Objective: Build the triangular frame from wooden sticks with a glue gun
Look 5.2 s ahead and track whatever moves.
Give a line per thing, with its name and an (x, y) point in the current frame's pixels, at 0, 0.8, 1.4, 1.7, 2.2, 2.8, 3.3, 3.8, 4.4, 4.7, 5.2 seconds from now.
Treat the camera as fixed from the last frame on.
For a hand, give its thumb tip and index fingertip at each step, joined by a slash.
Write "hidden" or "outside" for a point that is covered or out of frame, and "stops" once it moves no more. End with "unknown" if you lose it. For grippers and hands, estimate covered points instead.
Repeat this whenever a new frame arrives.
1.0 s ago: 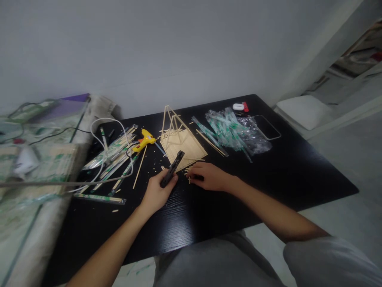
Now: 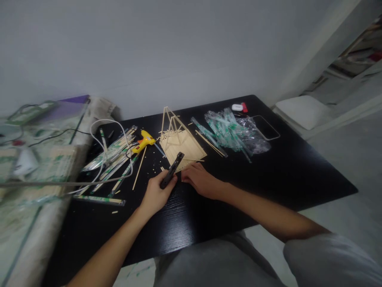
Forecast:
black cutting pliers: (173, 171) (175, 171) (178, 173) stops
left hand: (176, 177)/(175, 181) (169, 179)/(169, 173) (168, 181)/(169, 172) (168, 181)/(169, 171) (169, 182)/(169, 172) (170, 182)/(171, 175) (168, 182)/(169, 180) (170, 182)/(171, 175) (169, 182)/(170, 179) stops
right hand: (184, 179)/(183, 181) (187, 170)/(185, 170) (188, 171)/(189, 170) (188, 172)/(189, 169) (187, 171)/(189, 171) (186, 173)/(190, 172) stops

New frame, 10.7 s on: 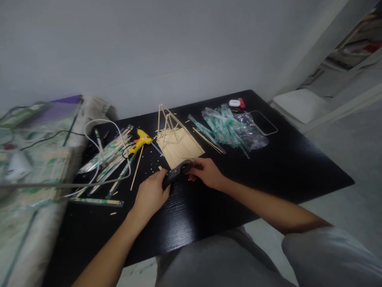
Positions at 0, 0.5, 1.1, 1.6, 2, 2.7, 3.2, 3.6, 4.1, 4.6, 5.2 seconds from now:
black cutting pliers: (177, 172) (176, 172) (163, 165) (165, 168) (174, 176) (178, 173) (177, 172) (172, 171) (174, 179) (169, 175) (165, 168)
short wooden stick piece: hidden hidden (182, 168) (184, 173) (182, 182) hidden hidden (185, 171) (182, 184) (181, 181) hidden
left hand: (166, 181)/(168, 176) (166, 182)/(168, 181) (170, 173)/(168, 180) (175, 177)/(171, 173) (182, 186)/(179, 178) (177, 183)/(175, 175) (176, 181)/(174, 175) (177, 180)/(174, 174) (184, 190)/(181, 179) (180, 185)/(176, 174) (172, 175)/(170, 171)
right hand: (184, 171)/(186, 172) (184, 171)/(186, 172) (184, 170)/(182, 167) (183, 172)/(184, 166) (180, 181)/(177, 172) (190, 168)/(188, 167) (188, 171)/(184, 170) (183, 169)/(184, 171) (180, 181)/(182, 185) (182, 178)/(182, 180) (186, 174)/(184, 173)

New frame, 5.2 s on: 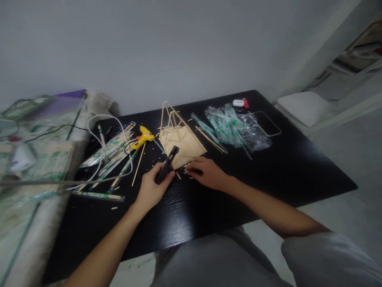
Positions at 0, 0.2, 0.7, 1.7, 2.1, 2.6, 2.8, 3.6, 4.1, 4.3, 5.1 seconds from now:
black cutting pliers: (167, 165) (169, 166) (169, 165) (171, 165) (171, 165) (169, 167) (168, 167) (169, 167) (176, 170) stops
left hand: (173, 172)/(172, 169) (174, 173)/(172, 170) (173, 172)/(172, 170) (174, 173)/(173, 171) (174, 173)/(173, 171) (174, 172)/(174, 171) (176, 173)/(176, 174) (175, 173)/(174, 176) (167, 177)/(168, 168) (167, 177)/(168, 167) (167, 179)/(167, 176)
right hand: (187, 172)/(186, 171) (188, 173)/(186, 171) (200, 162)/(192, 163) (196, 163)/(193, 162) (198, 162)/(190, 162) (189, 164)/(187, 165) (186, 171)/(184, 171) (184, 175)/(183, 168) (185, 170)/(186, 168) stops

